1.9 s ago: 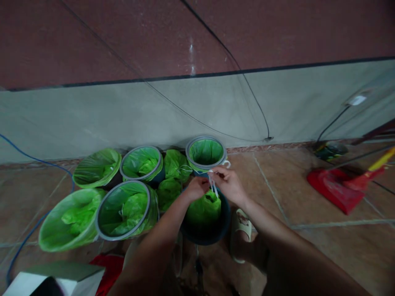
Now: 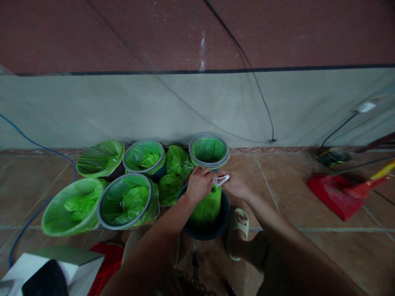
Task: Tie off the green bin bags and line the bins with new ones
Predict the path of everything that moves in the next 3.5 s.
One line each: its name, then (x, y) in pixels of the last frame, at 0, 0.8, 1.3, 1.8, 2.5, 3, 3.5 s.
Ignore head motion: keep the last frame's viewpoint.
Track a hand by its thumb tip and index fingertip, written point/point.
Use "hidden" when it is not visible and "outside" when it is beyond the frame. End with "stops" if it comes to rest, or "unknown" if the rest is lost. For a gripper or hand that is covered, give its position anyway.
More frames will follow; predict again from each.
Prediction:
left hand: (213, 179)/(215, 180) (205, 184)/(203, 187) (213, 174)/(212, 181) (216, 184)/(216, 189) (210, 180)/(210, 179) (208, 181)/(216, 177) (213, 178)/(214, 176)

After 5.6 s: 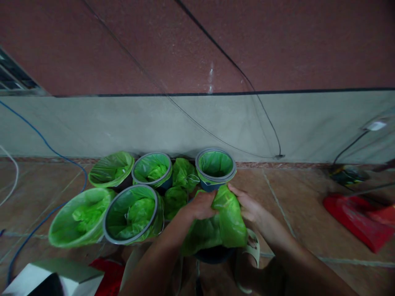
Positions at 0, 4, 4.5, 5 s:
green drawstring bin bag with contents: (219, 224) (180, 157) stops
empty green bin bag: hidden (119, 166) (140, 164) (162, 172)
left hand: (220, 213)/(224, 199) (106, 163)/(110, 159) (139, 154)/(145, 157) unknown

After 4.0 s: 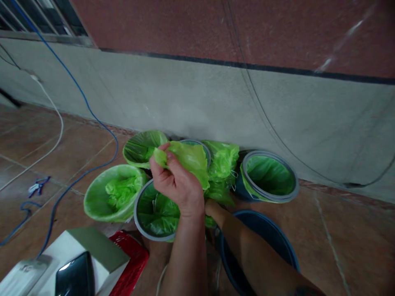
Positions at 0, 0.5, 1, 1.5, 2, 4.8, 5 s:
empty green bin bag: (187, 161) (205, 161) (227, 178) (328, 228) (353, 242) (326, 208) outside
left hand: (171, 153)/(174, 147) (208, 147)/(213, 152) unknown

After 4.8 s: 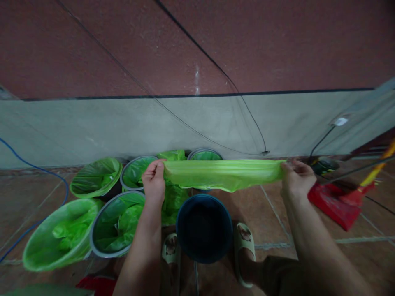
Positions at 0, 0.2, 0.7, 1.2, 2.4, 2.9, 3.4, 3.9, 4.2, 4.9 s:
empty green bin bag: (223, 173) (222, 178) (231, 181) (256, 185) (243, 168) (248, 173) (250, 177) (247, 180) (247, 183) (242, 179)
right hand: (284, 162)/(292, 162) (258, 164)/(260, 155) (227, 172)/(225, 174) (302, 154)/(304, 154) (307, 166)/(311, 167) (310, 168)/(315, 169) (311, 168)/(316, 170) (309, 167)/(310, 168) (309, 166)/(314, 166) (308, 163)/(311, 163)

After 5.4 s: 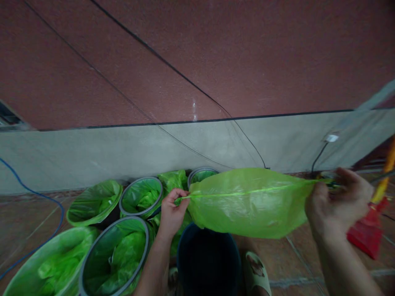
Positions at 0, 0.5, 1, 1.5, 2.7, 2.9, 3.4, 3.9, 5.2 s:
empty green bin bag: (250, 202) (299, 210) (316, 235) (299, 246) outside outside outside (274, 270) outside
left hand: (188, 198)/(186, 199) (205, 210)/(210, 208) (209, 197)/(222, 207) (186, 193)/(193, 196) outside outside outside (172, 265)/(174, 231) unknown
right hand: (311, 186)/(325, 170) (214, 211)/(209, 206) (213, 211)/(206, 208) (208, 219)/(206, 202) (307, 210)/(294, 200) (262, 178)/(262, 176) (243, 198)/(230, 192) (336, 133)/(335, 132) unknown

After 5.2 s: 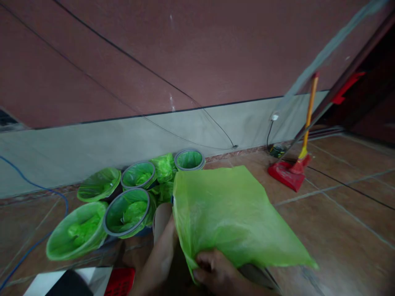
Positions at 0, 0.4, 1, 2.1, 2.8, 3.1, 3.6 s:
empty green bin bag: (228, 218) (230, 215) (247, 218) (221, 225) (218, 225) (220, 211) (216, 201)
right hand: (196, 278)/(205, 280) (201, 272)/(208, 276) (201, 271)/(206, 274) unknown

